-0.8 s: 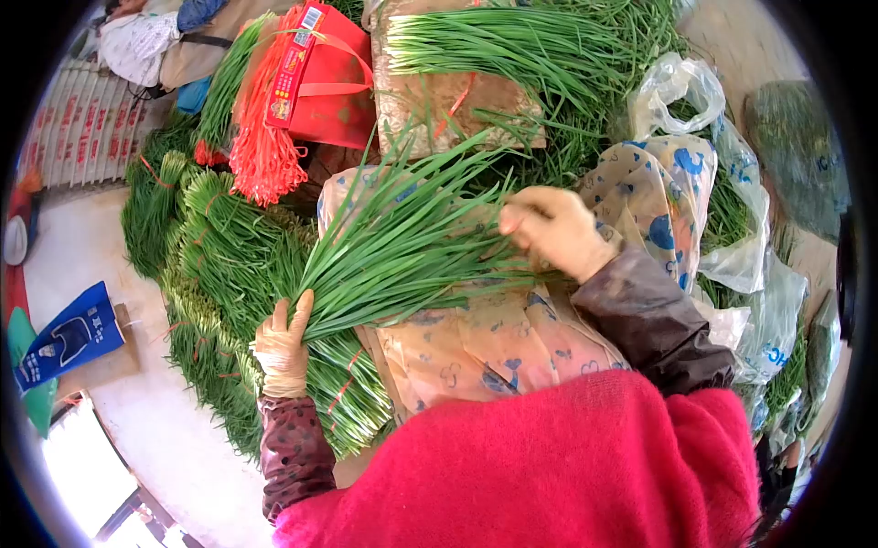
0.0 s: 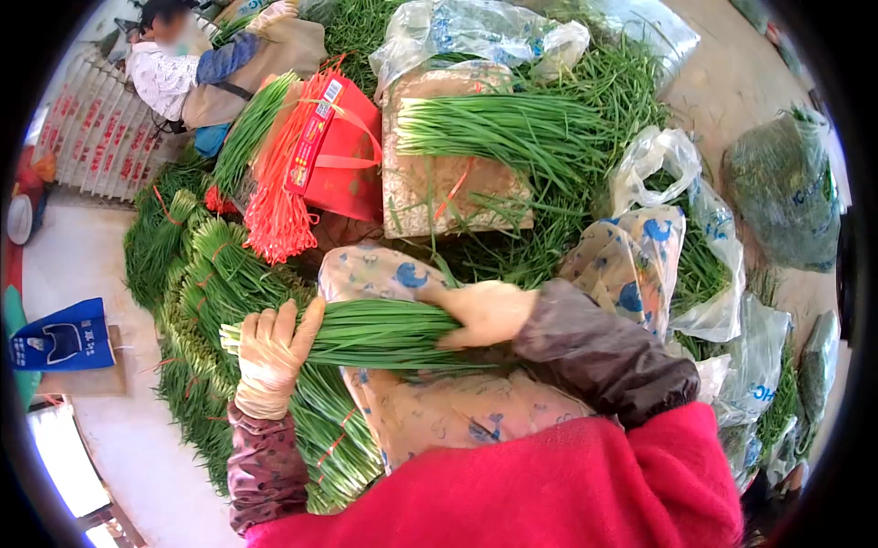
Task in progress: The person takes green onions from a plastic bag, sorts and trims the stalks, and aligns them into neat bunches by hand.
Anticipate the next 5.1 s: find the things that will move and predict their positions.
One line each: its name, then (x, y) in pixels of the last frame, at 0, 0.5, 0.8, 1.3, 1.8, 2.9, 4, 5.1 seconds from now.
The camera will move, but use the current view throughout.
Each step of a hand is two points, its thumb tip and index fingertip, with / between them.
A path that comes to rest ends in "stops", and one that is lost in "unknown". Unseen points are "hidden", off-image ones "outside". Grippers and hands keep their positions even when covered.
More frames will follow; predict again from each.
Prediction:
bunch of green onions: (368, 333) (402, 273) (409, 271) (433, 227) (474, 164) (480, 178) (477, 169) (483, 113)
left hand: (298, 333)/(315, 300) (368, 265)/(380, 232) (390, 247)/(409, 218) (446, 209)/(419, 185) (474, 122)/(470, 100) (479, 129)/(476, 112) (483, 125)/(479, 108) (455, 139)/(458, 99)
right hand: (448, 343)/(433, 300) (396, 332)/(380, 182) (413, 304)/(414, 242) (437, 254)/(446, 202) (565, 159)/(564, 160) (589, 144)/(586, 145) (581, 138)/(584, 145) (484, 132)/(470, 97)

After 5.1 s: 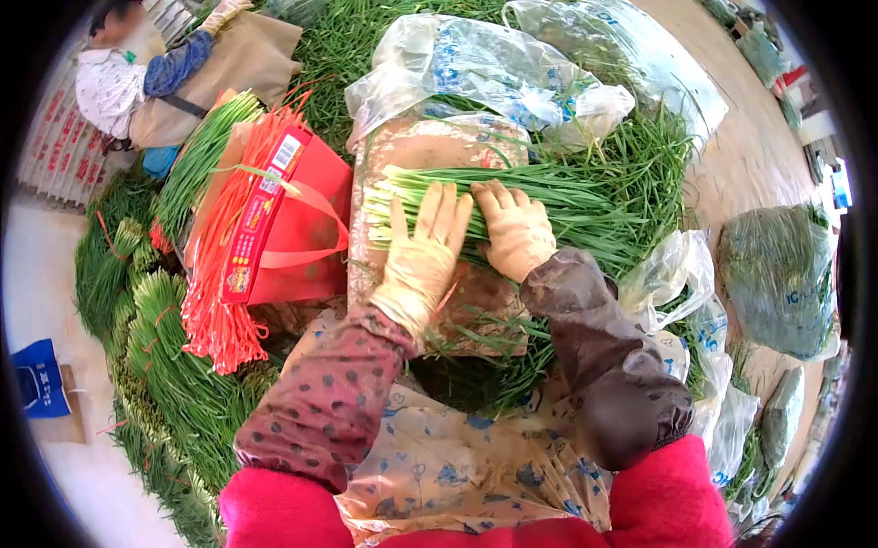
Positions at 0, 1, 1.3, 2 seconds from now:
bunch of green onions: (497, 216) (482, 228) (481, 226) (501, 222)
red plastic tie string: hidden (482, 160) (471, 163) (455, 173)
left hand: (453, 249)/(467, 196) (440, 209)/(459, 177) (440, 210)/(458, 177) (434, 234)/(450, 196)
right hand: (490, 236)/(481, 186) (485, 165)/(497, 162) (478, 164)/(479, 154) (452, 166)/(454, 159)

